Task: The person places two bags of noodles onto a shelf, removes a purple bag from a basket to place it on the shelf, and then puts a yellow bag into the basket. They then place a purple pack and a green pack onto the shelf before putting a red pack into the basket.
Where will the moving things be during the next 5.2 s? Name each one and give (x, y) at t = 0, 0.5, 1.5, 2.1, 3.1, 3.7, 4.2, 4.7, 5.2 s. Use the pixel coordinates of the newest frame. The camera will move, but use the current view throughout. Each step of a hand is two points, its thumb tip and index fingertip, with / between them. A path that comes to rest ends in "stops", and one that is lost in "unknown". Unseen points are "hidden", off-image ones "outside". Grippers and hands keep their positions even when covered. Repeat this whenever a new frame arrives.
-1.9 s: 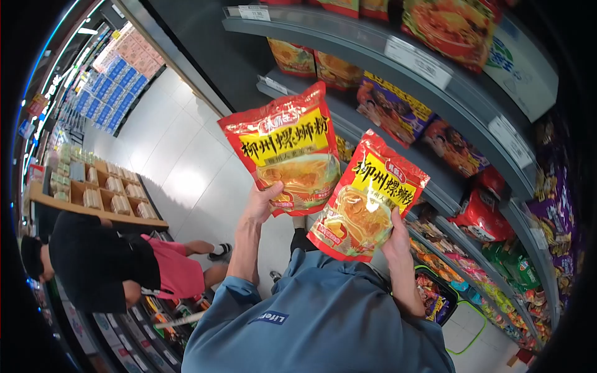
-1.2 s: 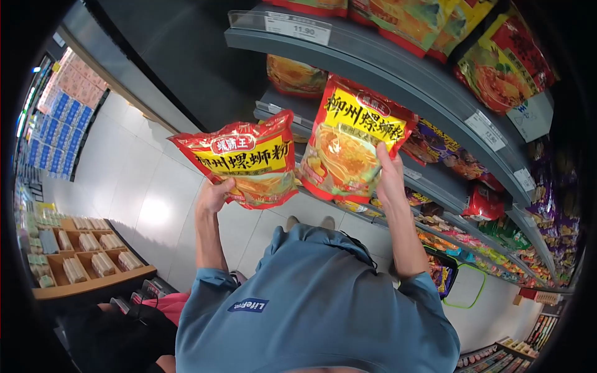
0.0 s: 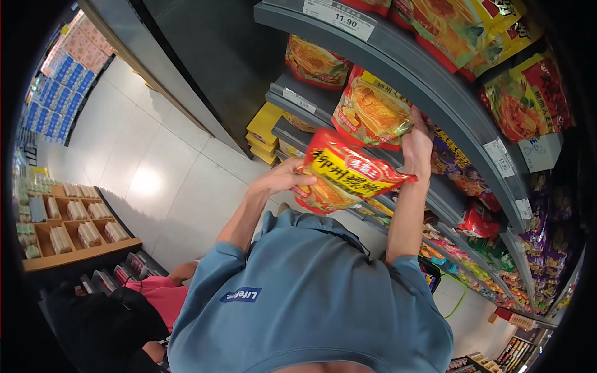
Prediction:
red noodle bag with yellow label: (375, 110) (341, 83) (312, 68) stops
red noodle bag with yellow label: (345, 175) (347, 150) (322, 148) (377, 119) (368, 105) (382, 110) stops
left hand: (316, 181)/(321, 170) (322, 162)/(327, 151) (300, 164)/(304, 148) (363, 116)/(364, 109) (340, 95)/(341, 94) (340, 104)/(332, 102) (337, 211)/(335, 204) (259, 219)/(256, 217) (364, 266)/(357, 262)
right hand: (414, 106)/(416, 100) (369, 87)/(373, 82) (394, 130)/(379, 118) (406, 120)/(403, 110) (389, 118)/(402, 111) (392, 186)/(390, 177) (379, 250)/(378, 251) (347, 315)/(345, 316) (409, 296)/(408, 298)

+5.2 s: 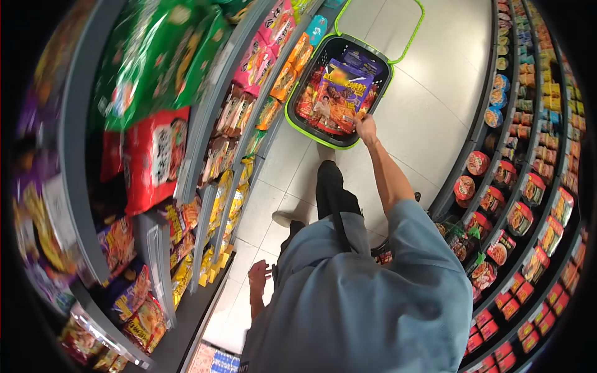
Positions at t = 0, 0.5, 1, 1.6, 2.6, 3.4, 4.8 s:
purple noodle bag: (340, 96) (343, 93) (354, 93) (283, 184) (236, 261) (190, 303) (141, 299)
left hand: (264, 263)/(264, 262) (279, 234)/(277, 231) (293, 203)/(288, 197) (281, 240)/(260, 209) (249, 318)/(202, 321) (199, 319)/(191, 316) (146, 306)/(147, 307)
right hand: (354, 116)/(361, 113) (355, 100)/(356, 99) (377, 95)/(370, 99) (324, 186)/(320, 147) (244, 211)/(227, 210) (197, 308)/(190, 291) (138, 295)/(136, 284)

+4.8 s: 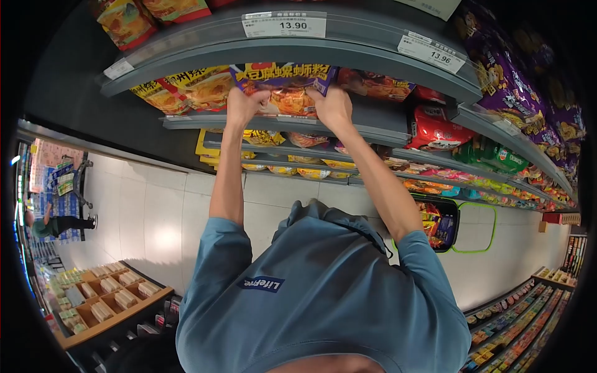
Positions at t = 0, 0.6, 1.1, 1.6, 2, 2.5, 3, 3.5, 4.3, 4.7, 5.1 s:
purple noodle bag: (446, 227) (446, 227) (446, 227) (449, 229) (447, 226) (467, 233) (466, 221) (431, 187) (371, 155) (370, 143) (376, 112)
left hand: (267, 94)/(262, 95) (306, 158)/(304, 153) (339, 221)/(333, 218) (344, 242)/(336, 236) (420, 230)/(416, 223) (456, 248)/(468, 224) (470, 219)/(469, 217) (444, 181)/(443, 175) (362, 208)/(347, 186) (357, 187)/(349, 174) (358, 131)/(348, 117)
right hand: (310, 91)/(321, 91) (385, 192)/(386, 188) (421, 246)/(420, 246) (451, 241)/(454, 241) (450, 238)/(449, 237) (475, 234)/(469, 238) (490, 232)/(491, 229) (426, 222)/(425, 196) (400, 196)/(399, 177) (403, 186)/(405, 167) (409, 137)/(412, 119)

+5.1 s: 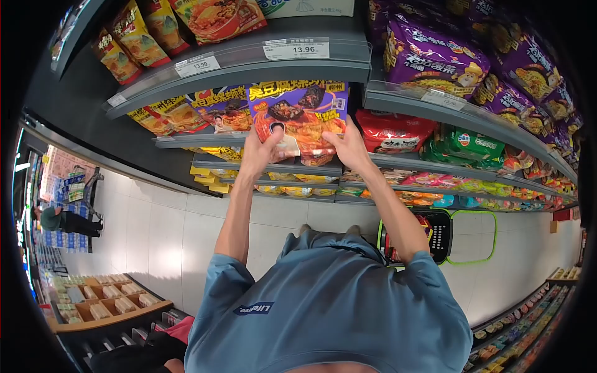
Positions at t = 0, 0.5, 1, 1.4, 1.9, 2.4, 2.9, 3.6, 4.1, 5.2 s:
purple noodle bag: (298, 117) (302, 105) (303, 98) stops
yellow noodle bag with red label: (410, 255) (410, 255) (410, 255) (410, 255) (410, 255) (409, 255) (427, 250) (360, 196) (328, 200) (346, 196)
left hand: (277, 134)/(272, 124) (276, 116)/(266, 124) (269, 127)/(262, 127) (301, 205)/(300, 203) (343, 219)/(340, 215) (364, 251)/(359, 247) (381, 247)/(378, 242) (352, 238)/(353, 223) (319, 244)/(319, 228) (315, 214)/(328, 204)
right hand: (328, 133)/(333, 116) (333, 114)/(344, 103) (355, 145)/(357, 138) (379, 260)/(380, 260) (402, 271)/(401, 272) (423, 252)/(419, 260) (422, 249)/(425, 249) (343, 233)/(349, 230) (356, 235)/(356, 216) (381, 228)/(371, 206)

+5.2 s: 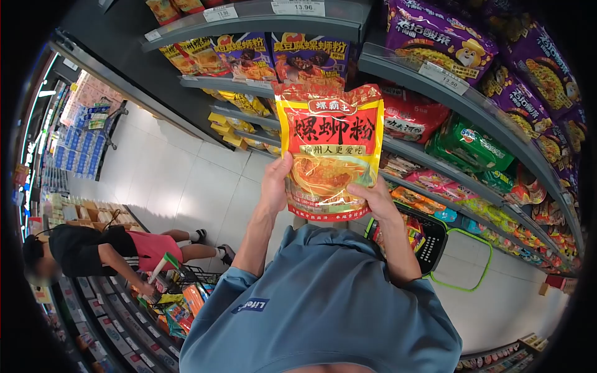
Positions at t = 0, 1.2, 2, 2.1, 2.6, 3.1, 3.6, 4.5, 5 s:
yellow noodle bag with red label: (328, 153) (300, 133) (275, 133) (270, 132) (265, 131) (288, 119) (300, 117) (284, 59) outside
left hand: (287, 154)/(305, 152) (253, 138)/(272, 137) (230, 135)/(248, 135) (227, 135)/(244, 135) (221, 134)/(239, 132) (237, 119)/(257, 119) (251, 118)/(271, 118) (221, 83)/(241, 74) outside
right hand: (349, 188)/(347, 166) (312, 167)/(315, 147) (276, 169)/(284, 149) (271, 167)/(280, 149) (266, 166)/(277, 149) (300, 147)/(300, 136) (321, 141)/(316, 131) (294, 98)/(300, 78) outside

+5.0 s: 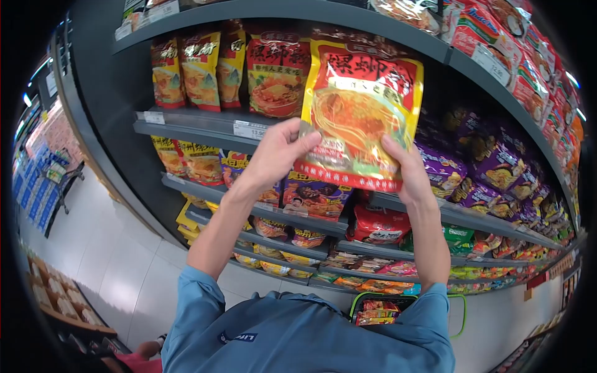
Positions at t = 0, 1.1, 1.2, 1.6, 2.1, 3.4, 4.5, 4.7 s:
yellow noodle bag with red label: (359, 112) (355, 104) (352, 105) (344, 112) (338, 123) (157, 104) (155, 74) (157, 83)
left hand: (317, 137)/(321, 137) (318, 119)/(319, 121) (314, 120)/(315, 121) (303, 121)/(307, 127) (291, 128)/(297, 138) (140, 125)/(145, 130) (143, 93)/(148, 94) (120, 105)/(126, 102)
right hand: (384, 139)/(377, 128) (374, 126)/(368, 117) (374, 125)/(366, 118) (374, 128)/(365, 123) (367, 138)/(358, 130) (159, 112)/(164, 112) (157, 102)/(168, 95) (171, 183)/(174, 176)

